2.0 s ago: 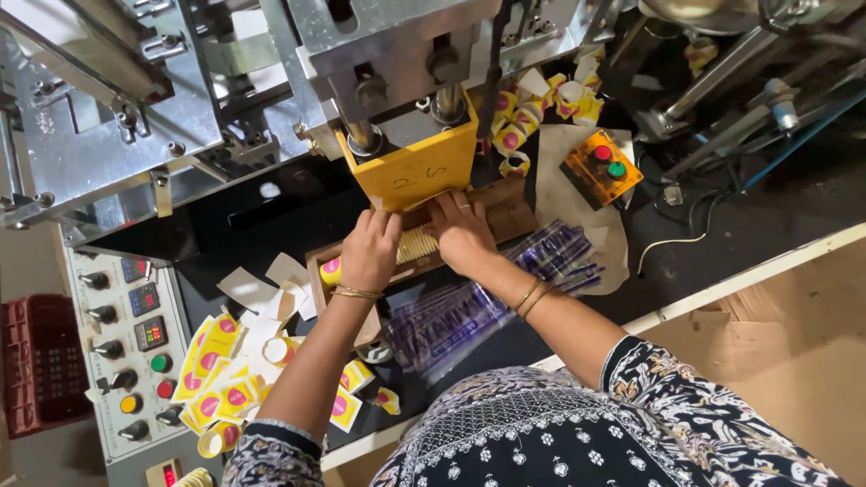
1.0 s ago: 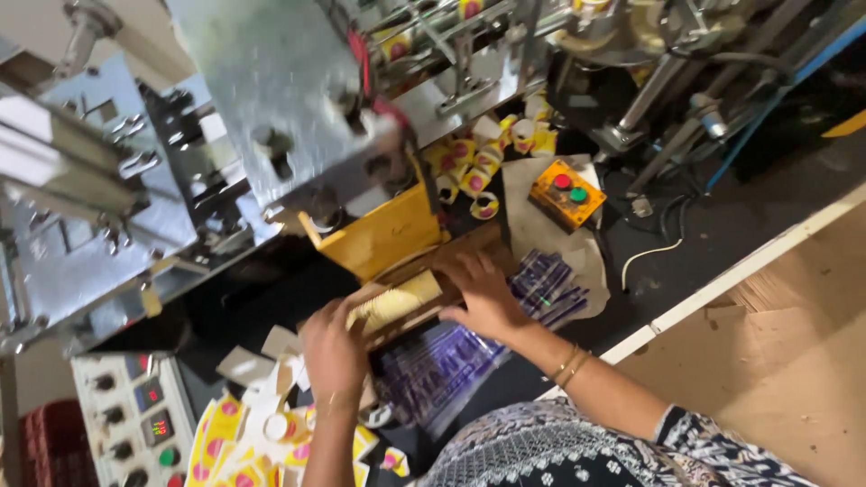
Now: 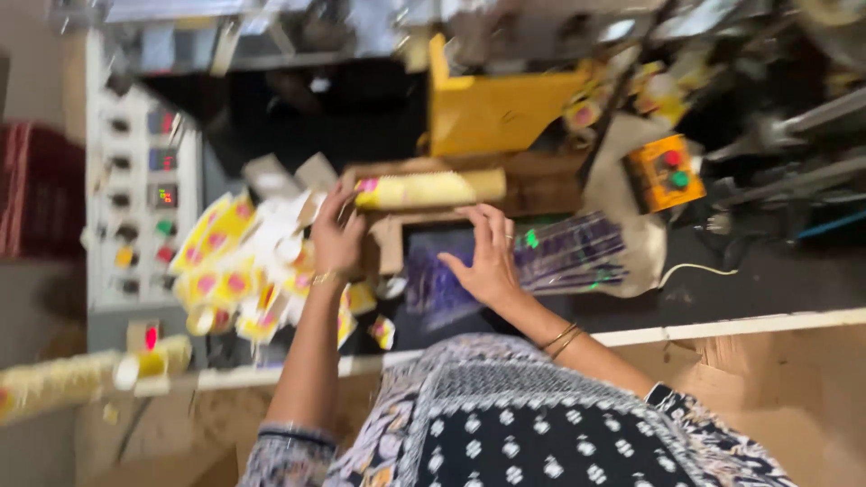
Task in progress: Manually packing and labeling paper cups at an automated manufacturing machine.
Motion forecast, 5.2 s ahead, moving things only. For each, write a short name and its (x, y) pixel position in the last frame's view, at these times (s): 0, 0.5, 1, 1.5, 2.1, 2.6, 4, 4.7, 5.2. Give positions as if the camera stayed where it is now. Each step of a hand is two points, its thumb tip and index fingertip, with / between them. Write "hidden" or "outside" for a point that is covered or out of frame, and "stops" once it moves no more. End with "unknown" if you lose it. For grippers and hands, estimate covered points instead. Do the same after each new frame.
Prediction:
yellow paper cup with pink logo: (290, 250) (290, 250) (267, 249) (241, 248) (170, 346) (262, 314) (545, 312) (648, 321) (659, 326)
nested yellow paper cups: hidden hidden hidden (308, 269) (284, 266) (393, 343) (570, 319) (669, 332) (680, 339)
left hand: (358, 220)/(355, 192) (362, 222)/(365, 192) (317, 228)/(304, 206) (244, 256)/(242, 233) (168, 358)/(153, 315) (276, 320)/(263, 294) (546, 336)/(551, 300) outside outside
right hand: (450, 254)/(468, 208) (392, 307)/(389, 261) (391, 313)/(396, 246) (344, 287)/(333, 261) (304, 279)/(299, 245) (384, 300)/(356, 284) (545, 332)/(559, 291) (648, 320)/(650, 307) (661, 323)/(665, 315)

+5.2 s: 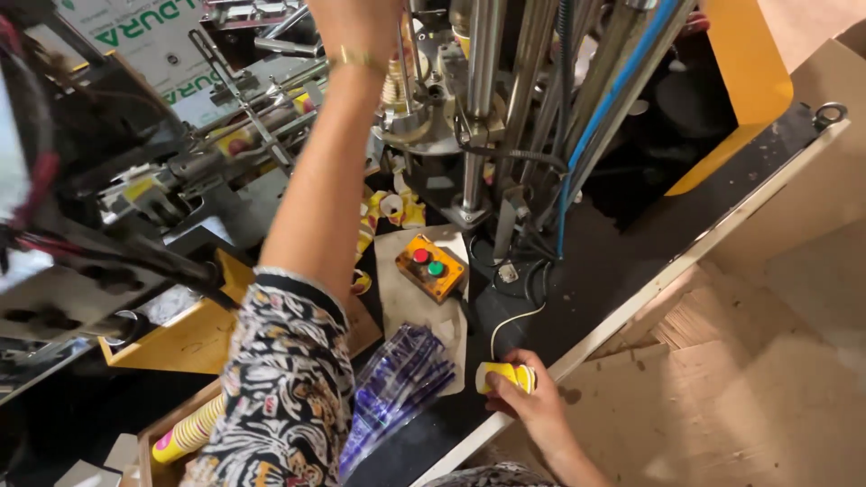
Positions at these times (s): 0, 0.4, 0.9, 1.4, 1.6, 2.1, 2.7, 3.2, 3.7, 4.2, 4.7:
long stack of yellow paper cups: (193, 429) (220, 418) (249, 406) (237, 407) stops
yellow paper cup with pink logo: (498, 379) (498, 377) (469, 389) (449, 406) (419, 431) outside outside outside outside outside outside
nested yellow paper cups: (520, 379) (519, 376) (489, 385) (467, 398) (433, 419) outside outside outside outside outside outside
right hand: (494, 377)/(502, 362) (496, 376)/(505, 361) (468, 388)/(472, 368) (450, 397)/(450, 384) (416, 422)/(416, 409) outside outside outside outside outside outside

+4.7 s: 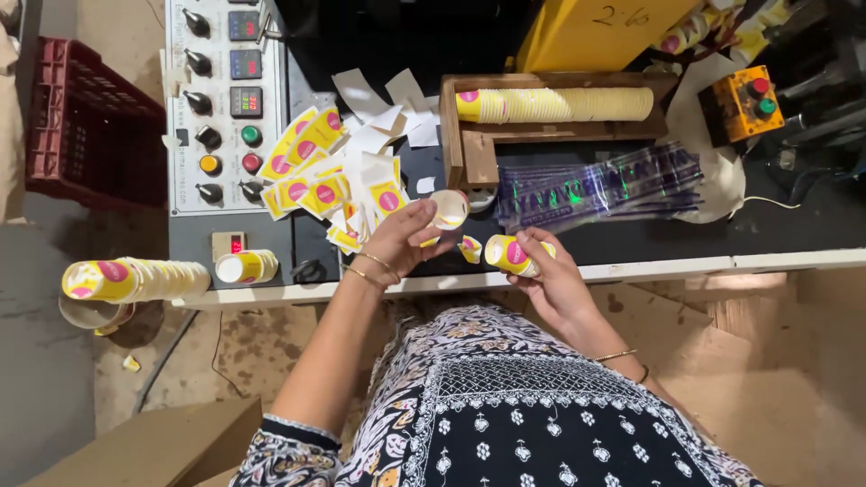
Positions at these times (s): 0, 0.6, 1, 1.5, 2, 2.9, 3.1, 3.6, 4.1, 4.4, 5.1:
yellow paper cup with pink logo: (521, 254) (515, 257) (507, 253) (245, 283) (243, 259) (256, 260) (262, 256) (257, 257) (257, 257) hidden hidden
nested yellow paper cups: (540, 256) (534, 258) (520, 261) (257, 272) (253, 259) (265, 261) (271, 258) (268, 258) (268, 258) hidden hidden
yellow paper cup with pink logo: (506, 253) (499, 258) (493, 252) (230, 298) (226, 263) (242, 261) (251, 258) (242, 242) stops
misshapen yellow paper cup: (442, 214) (449, 229) (467, 223) stops
left hand: (430, 203)/(447, 204) (462, 244)/(457, 214) (483, 237)/(472, 200) (282, 267)/(210, 288) (269, 255)/(215, 233) (282, 256)/(231, 240) (288, 251)/(247, 235) (289, 254)/(204, 252) unknown
right hand: (527, 236)/(521, 234) (519, 238)/(515, 233) (521, 227)/(510, 233) (362, 255)/(356, 243) (415, 245)/(409, 243) (443, 254)/(438, 252) (442, 260)/(437, 257) (447, 269)/(443, 266) (500, 285)/(494, 281) (551, 267)/(543, 261) (676, 236)/(663, 232)

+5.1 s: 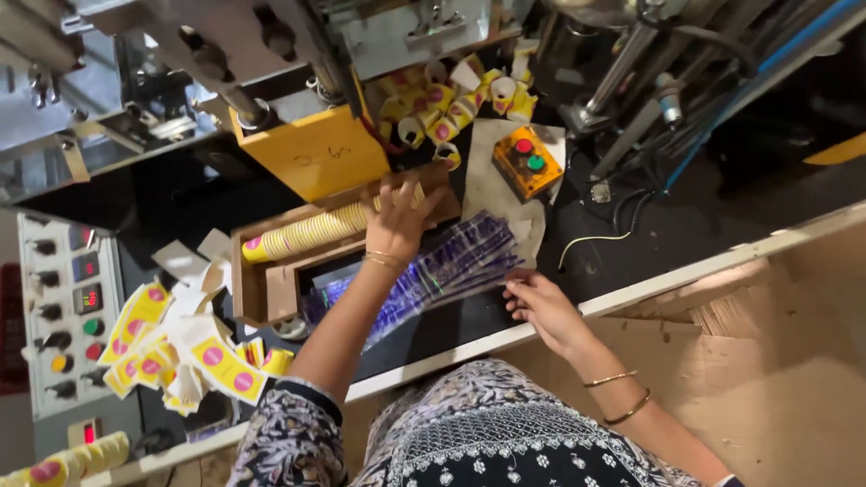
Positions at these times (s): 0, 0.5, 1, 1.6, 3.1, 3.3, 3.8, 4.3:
short stack of yellow paper cups: hidden hidden hidden (433, 203) (381, 266) (371, 259) (359, 263) (359, 263)
left hand: (429, 220)/(432, 188) (373, 247)/(364, 217) (375, 231)/(365, 216) (398, 227)/(386, 193) (368, 287)/(368, 258) (366, 278)/(359, 252) (379, 316)/(380, 312) (395, 312)/(397, 304)
right hand: (514, 284)/(507, 280) (441, 203)/(443, 193) (410, 217)/(420, 210) (440, 214)/(444, 207) (407, 264)/(410, 258) (404, 265)/(405, 253) (433, 302)/(424, 273) (421, 312)/(417, 281)

